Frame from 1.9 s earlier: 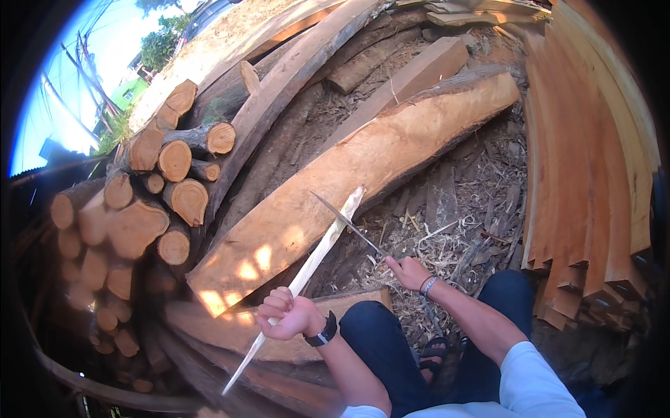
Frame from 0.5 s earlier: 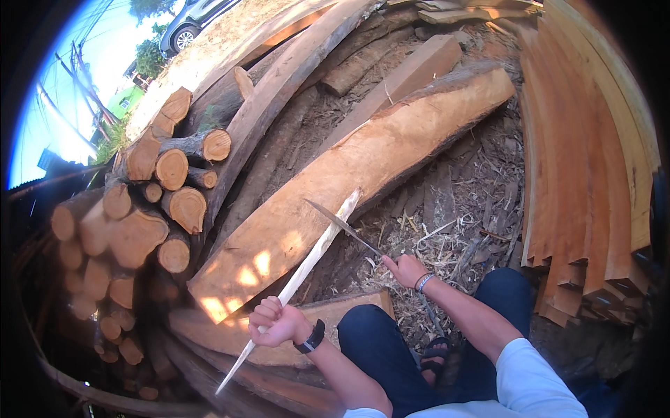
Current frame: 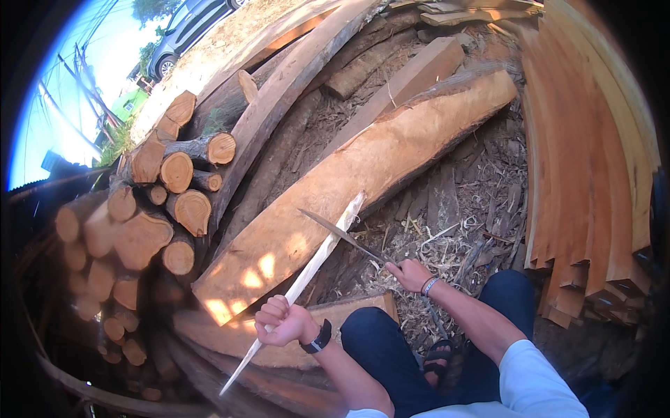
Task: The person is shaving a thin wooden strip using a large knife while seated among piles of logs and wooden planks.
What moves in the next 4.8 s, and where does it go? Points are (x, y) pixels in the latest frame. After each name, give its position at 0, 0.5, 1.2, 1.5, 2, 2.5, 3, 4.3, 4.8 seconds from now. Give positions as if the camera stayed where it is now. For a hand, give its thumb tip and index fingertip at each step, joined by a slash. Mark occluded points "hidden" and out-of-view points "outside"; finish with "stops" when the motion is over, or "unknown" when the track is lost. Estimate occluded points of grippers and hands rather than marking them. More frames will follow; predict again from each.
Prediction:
large machete knife: (356, 243) (367, 236) (364, 238) (361, 239) (371, 232) (362, 238) (393, 231) (342, 258) (348, 242)
right hand: (387, 263)/(404, 277) (389, 258)/(406, 275) (389, 261)/(406, 275) (389, 261)/(407, 274) (393, 256)/(409, 270) (392, 258)/(408, 272) (401, 251)/(415, 266) (376, 280)/(394, 288) (379, 269)/(394, 283)

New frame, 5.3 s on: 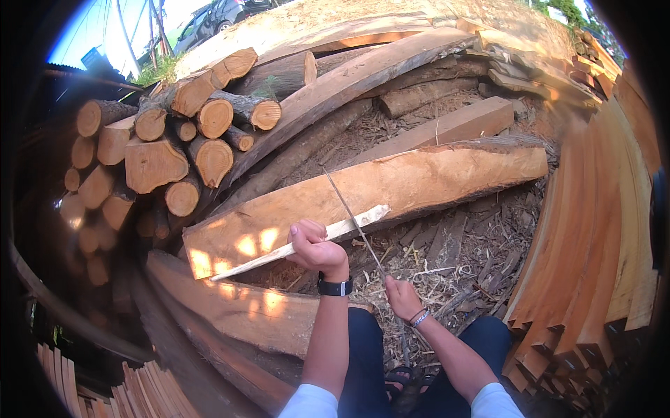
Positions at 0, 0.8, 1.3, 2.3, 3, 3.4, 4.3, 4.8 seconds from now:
thin pale wooden strip: (297, 247) (323, 204) (317, 252) (326, 265) (328, 267) (325, 267) (326, 263) (324, 260)
large machete knife: (364, 238) (387, 237) (364, 238) (358, 243) (360, 245) (350, 249) (362, 247) (369, 243)
left hand: (290, 226)/(312, 244) (321, 181)/(341, 203) (291, 241)/(317, 255) (276, 275)/(297, 287) (278, 278)/(296, 293) (275, 279)/(291, 294) (277, 273)/(289, 289) (273, 268)/(290, 284)
right hand: (387, 276)/(390, 295) (399, 269)/(396, 296) (384, 273)/(387, 288) (376, 275)/(379, 293) (375, 275)/(379, 294) (372, 279)/(378, 295) (378, 276)/(385, 296) (383, 274)/(387, 294)

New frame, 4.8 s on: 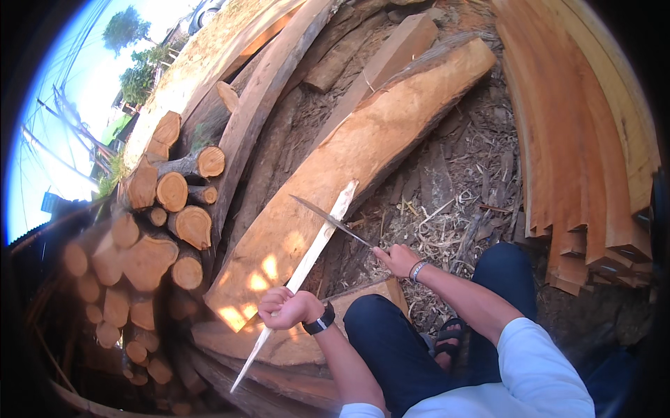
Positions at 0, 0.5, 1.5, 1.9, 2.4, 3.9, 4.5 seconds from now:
thin pale wooden strip: (298, 277) (294, 277) (236, 209) (246, 197) (232, 210) (256, 178) (226, 236)
large machete knife: (347, 230) (343, 235) (370, 185) (387, 169) (364, 196) (379, 176) (387, 203)
left hand: (259, 307)/(280, 312) (256, 302)/(278, 308) (211, 194)/(242, 202) (218, 179)/(249, 191) (202, 196)/(230, 204) (205, 149)/(227, 152) (210, 242)/(229, 246)
right hand: (373, 252)/(391, 266) (373, 253)/(392, 265) (382, 220)/(398, 239) (393, 210)/(407, 221) (378, 234)/(395, 240) (394, 234)/(415, 239) (403, 256)/(415, 263)

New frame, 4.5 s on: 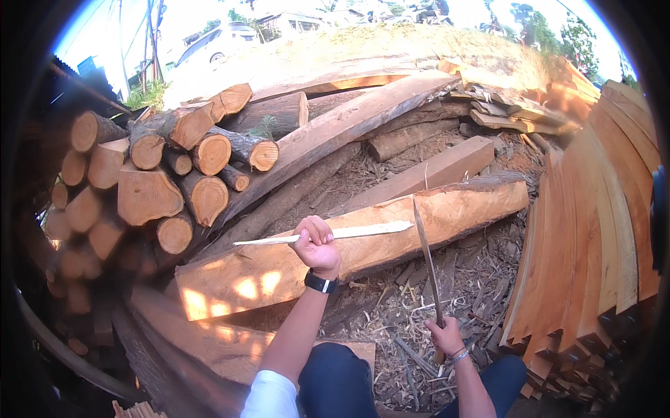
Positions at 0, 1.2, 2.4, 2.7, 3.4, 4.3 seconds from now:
thin pale wooden strip: (326, 234) (383, 260) (358, 274) (352, 250) (382, 262) (453, 305)
large machete knife: (431, 277) (412, 289) (434, 275) (465, 266) (425, 271) (503, 252)
left hand: (307, 229)/(317, 243) (378, 217)/(387, 244) (341, 246)/(355, 262) (292, 248)/(313, 251) (339, 264)/(358, 264) (411, 331)/(432, 322)
right hand: (426, 322)/(431, 332) (423, 341)/(437, 332) (435, 320)/(454, 318) (452, 313)/(468, 320) (426, 316)/(431, 327) (478, 275)/(484, 286)

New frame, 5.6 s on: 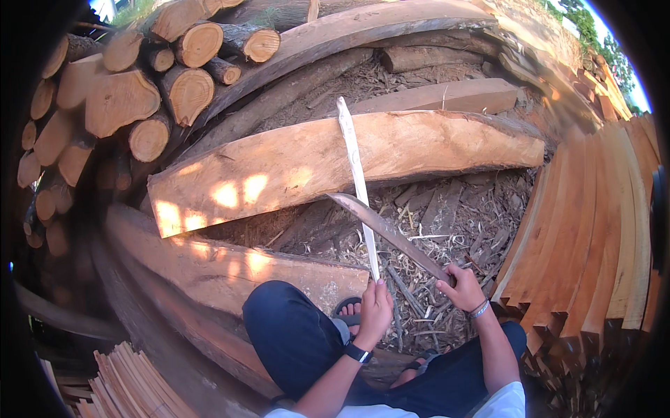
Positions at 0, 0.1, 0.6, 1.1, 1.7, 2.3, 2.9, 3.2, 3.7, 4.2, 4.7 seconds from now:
thin pale wooden strip: (362, 196) (363, 197) (367, 200) (360, 198) (371, 199) (381, 198) (414, 173) stops
large machete knife: (402, 242) (395, 250) (393, 262) (393, 269) (398, 275) (398, 258) (394, 224) (391, 228) (399, 213) (397, 212) (395, 218)
left hand: (380, 279)/(385, 295) (381, 282)/(387, 297) (386, 288)/(393, 295) (377, 282)/(384, 297) (384, 281)/(389, 295) (381, 271)/(387, 280) (380, 218)/(378, 226) stops
right hand: (435, 284)/(447, 279) (433, 289)/(446, 282) (435, 286)/(451, 275) (435, 288)/(457, 280) (440, 295)/(460, 290) (435, 282)/(450, 284) (428, 266)/(433, 277) (423, 268)/(430, 278) (423, 257)/(429, 268) stops

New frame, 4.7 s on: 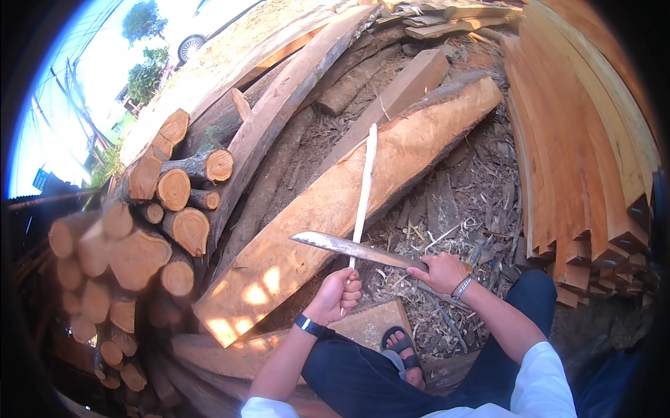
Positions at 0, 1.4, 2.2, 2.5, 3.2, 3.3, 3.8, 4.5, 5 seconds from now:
large machete knife: (371, 254) (371, 253) (381, 231) (377, 236) (373, 243) (373, 249) (373, 244) stops
right hand: (409, 268)/(428, 270) (408, 273)/(427, 273) (414, 254)/(430, 260) (414, 260)/(431, 265) (411, 268)/(428, 272) stops

